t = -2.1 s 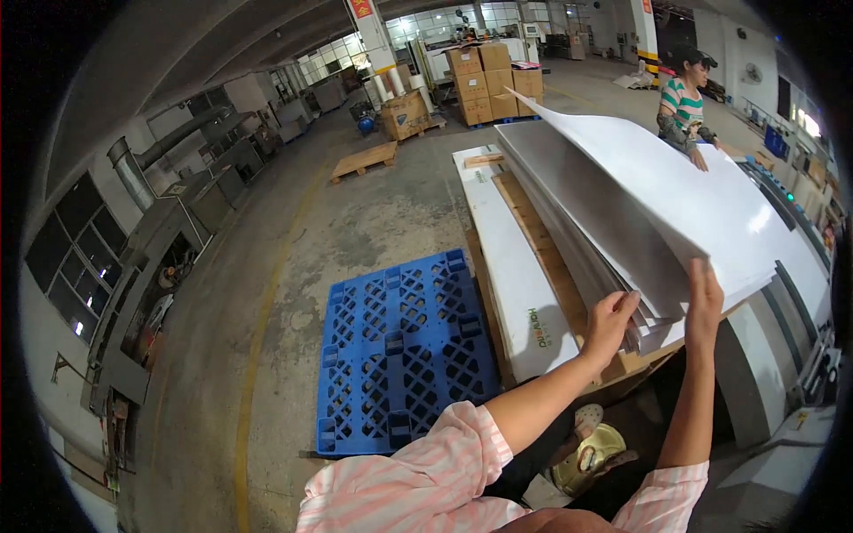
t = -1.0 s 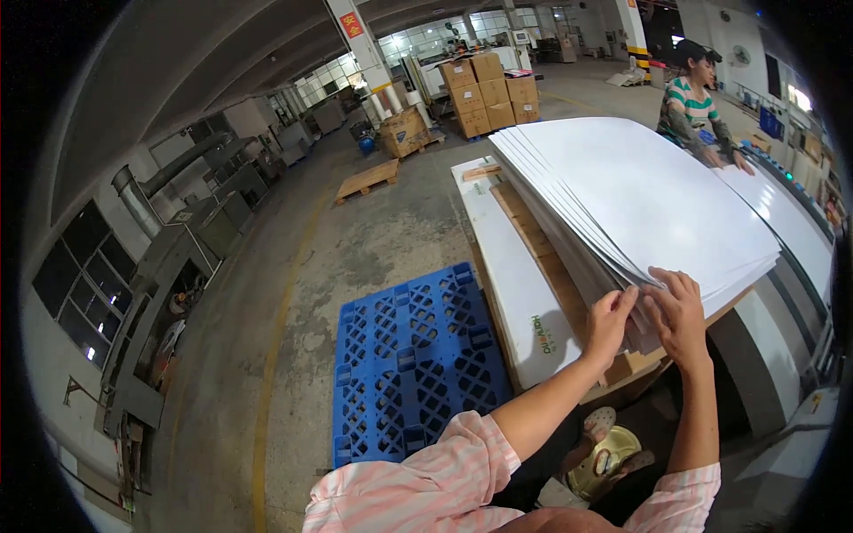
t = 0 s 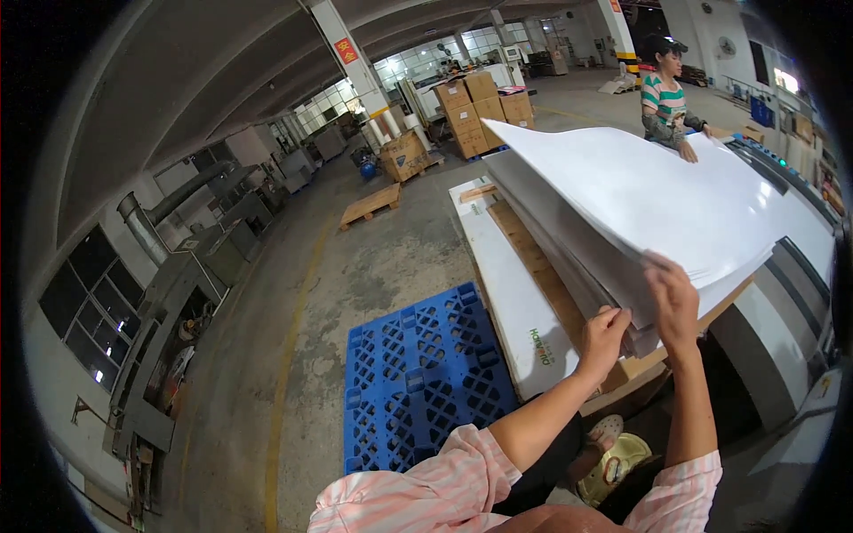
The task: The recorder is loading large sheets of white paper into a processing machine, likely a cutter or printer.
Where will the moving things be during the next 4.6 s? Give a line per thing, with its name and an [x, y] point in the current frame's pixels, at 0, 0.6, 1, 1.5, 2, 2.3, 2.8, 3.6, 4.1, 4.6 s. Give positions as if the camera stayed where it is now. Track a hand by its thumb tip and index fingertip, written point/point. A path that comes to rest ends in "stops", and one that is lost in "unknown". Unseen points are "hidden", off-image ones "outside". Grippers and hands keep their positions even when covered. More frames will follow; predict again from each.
stack of large white paper sheets: [637, 213] [633, 219] [630, 219] [627, 217] [637, 215] [627, 218] [628, 215] [631, 219] [632, 221] [618, 228]
left hand: [627, 311]/[623, 328] [620, 306]/[632, 311] [620, 306]/[631, 311] [624, 315]/[624, 327] [634, 320]/[638, 332] [635, 323]/[639, 328] [625, 308]/[634, 304] [627, 313]/[636, 327] stops
right hand: [651, 275]/[649, 265] [643, 314]/[636, 303] [635, 310]/[640, 304] [648, 296]/[652, 289] [678, 260]/[661, 270] [642, 294]/[641, 291] [639, 313]/[644, 295] [650, 299]/[645, 299] [726, 297]/[724, 266] outside/[674, 526]

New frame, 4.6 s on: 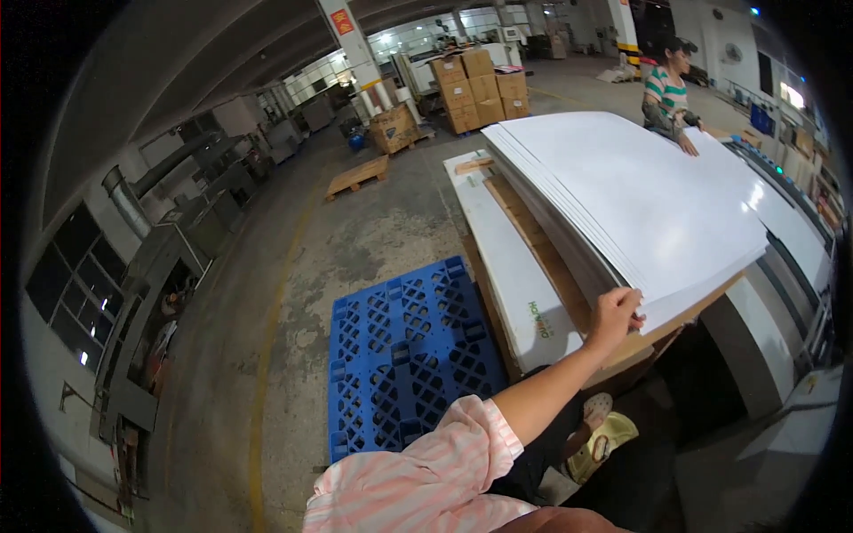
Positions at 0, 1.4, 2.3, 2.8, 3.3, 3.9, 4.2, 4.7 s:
stack of large white paper sheets: [629, 203] [678, 209] [674, 217] [665, 205] [650, 201] [649, 195] [649, 194] [634, 191]
left hand: [639, 292]/[642, 302] [629, 257]/[628, 257] [630, 264]/[631, 266] [621, 266]/[621, 266] [640, 284]/[644, 294] [640, 290]/[644, 300] [639, 290]/[644, 297] [634, 278]/[641, 272]
right hand: [651, 516]/[665, 505] outside outside outside [774, 311]/[762, 313] [658, 284]/[660, 272] [655, 292]/[657, 282] [666, 290]/[666, 284]

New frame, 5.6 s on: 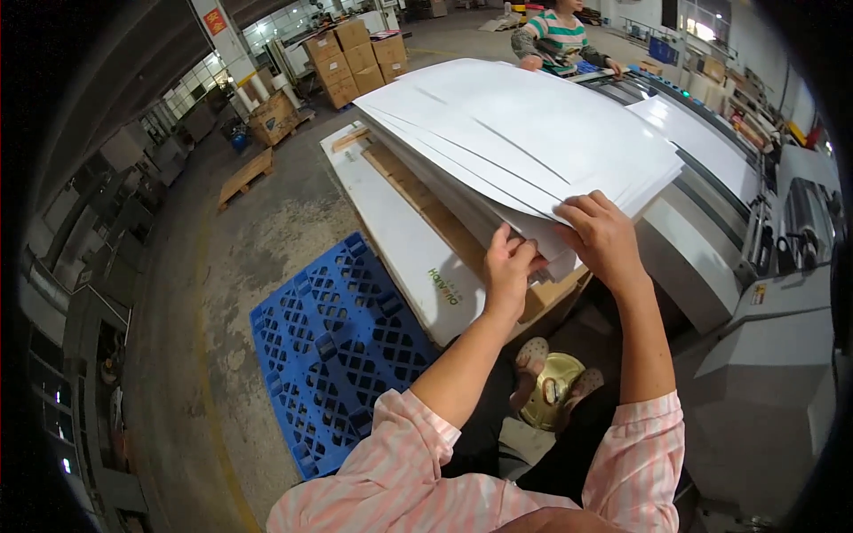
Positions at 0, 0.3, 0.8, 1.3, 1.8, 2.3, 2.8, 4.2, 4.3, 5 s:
stack of large white paper sheets: [522, 136] [539, 136] [512, 139] [535, 139] [537, 139] [519, 140] [512, 138] [517, 140] [521, 141] [552, 152]
left hand: [531, 241]/[516, 220] [533, 241]/[514, 222] [531, 240]/[533, 228] [530, 230]/[530, 217] [532, 234]/[525, 221] [544, 239]/[552, 248] [549, 244]/[556, 250] [539, 241]/[518, 220] [537, 240]/[512, 219] [512, 234]/[513, 232]
right hand: [565, 223]/[569, 217] [568, 194]/[561, 193] [561, 224]/[556, 214] [559, 230]/[567, 225] [559, 224]/[569, 227] [571, 228]/[571, 219] [588, 190]/[594, 197] [572, 226]/[571, 220] [575, 224]/[575, 218] [547, 240]/[546, 226]

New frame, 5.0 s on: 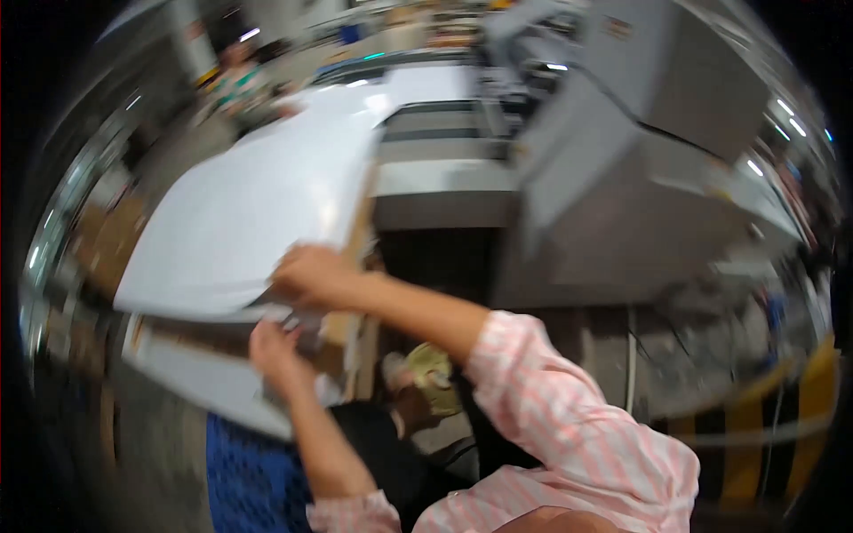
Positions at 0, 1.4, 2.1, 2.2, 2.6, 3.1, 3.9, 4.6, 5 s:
stack of large white paper sheets: [247, 229] [275, 209] [283, 205] [283, 206] [286, 198] [273, 203] [220, 230] stops
left hand: [268, 322]/[271, 317] [252, 321]/[235, 318] [250, 315]/[242, 310] [249, 316]/[242, 310] [248, 313]/[242, 309] [232, 319]/[235, 309] [282, 315]/[254, 315] [271, 306]/[265, 296] [274, 307]/[267, 300]
right hand: [297, 300]/[288, 290] [280, 310]/[275, 298] [269, 317]/[280, 299] [267, 317]/[278, 299] [264, 303]/[276, 288] [266, 315]/[274, 294] [269, 247]/[272, 254] [305, 288]/[283, 287] [288, 298]/[293, 291]

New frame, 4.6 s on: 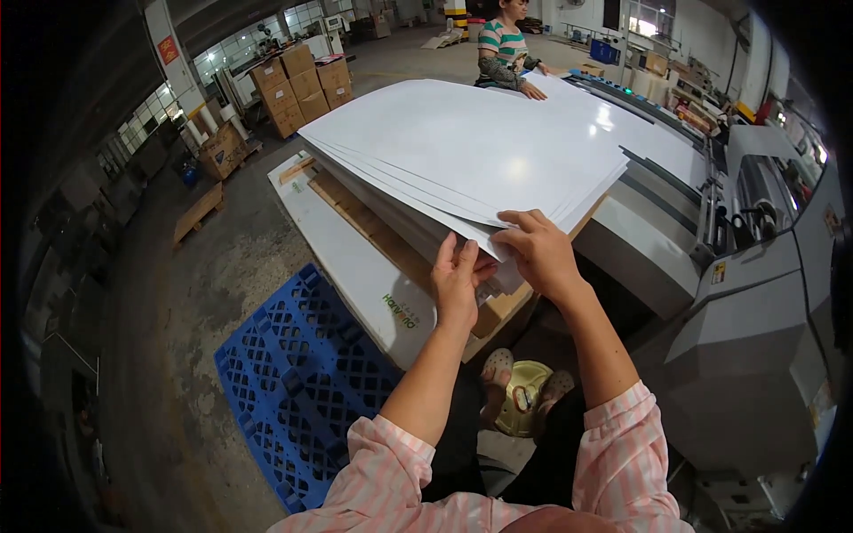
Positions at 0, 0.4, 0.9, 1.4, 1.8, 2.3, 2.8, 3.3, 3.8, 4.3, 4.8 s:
stack of large white paper sheets: [467, 149] [463, 150] [462, 151] [470, 147] [469, 149] [470, 147] [479, 153] [471, 152] [468, 156] [485, 153] [488, 158]
left hand: [472, 243]/[465, 229] [473, 245]/[463, 234] [473, 241]/[474, 240] [485, 258]/[492, 263] [487, 257]/[492, 250] [484, 261]/[477, 242] [473, 246]/[461, 235] [480, 254]/[484, 257] [480, 260]/[481, 251] [477, 262]/[476, 249] [497, 286]/[493, 262]
right hand: [514, 250]/[497, 236] [498, 249]/[501, 245] [508, 236]/[510, 218] [530, 191]/[513, 200] [506, 243]/[498, 233] [510, 214]/[503, 209] [517, 254]/[496, 237] [503, 222]/[497, 213] [502, 242]/[497, 234] [513, 205]/[504, 204] [502, 238]/[497, 230]

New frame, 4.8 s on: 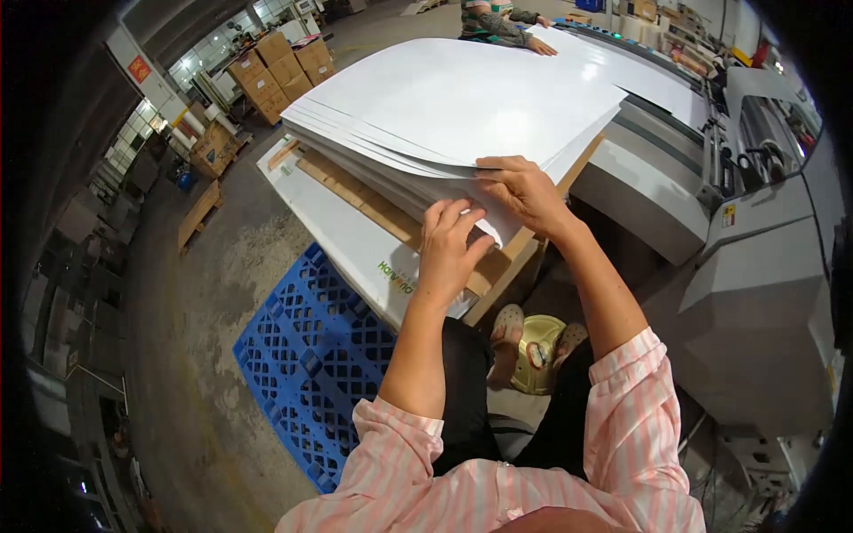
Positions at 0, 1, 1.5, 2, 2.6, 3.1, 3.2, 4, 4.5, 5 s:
stack of large white paper sheets: [460, 109] [449, 112] [449, 109] [454, 111] [445, 108] stops
left hand: [487, 240]/[480, 215] [451, 205]/[446, 192] [461, 202]/[438, 194] [475, 209]/[482, 217] [457, 197]/[464, 186] [478, 208]/[466, 192] [463, 204]/[443, 191] [456, 199]/[442, 191] [456, 195]/[439, 188] [469, 200]/[479, 207]
right hand: [486, 189]/[480, 182] [479, 199]/[488, 192] [488, 180]/[492, 173] [504, 132]/[494, 143] [476, 191]/[477, 176] [482, 182]/[482, 177] [485, 188]/[487, 184] [495, 195]/[484, 179] [491, 179]/[484, 165] [480, 170]/[475, 158]

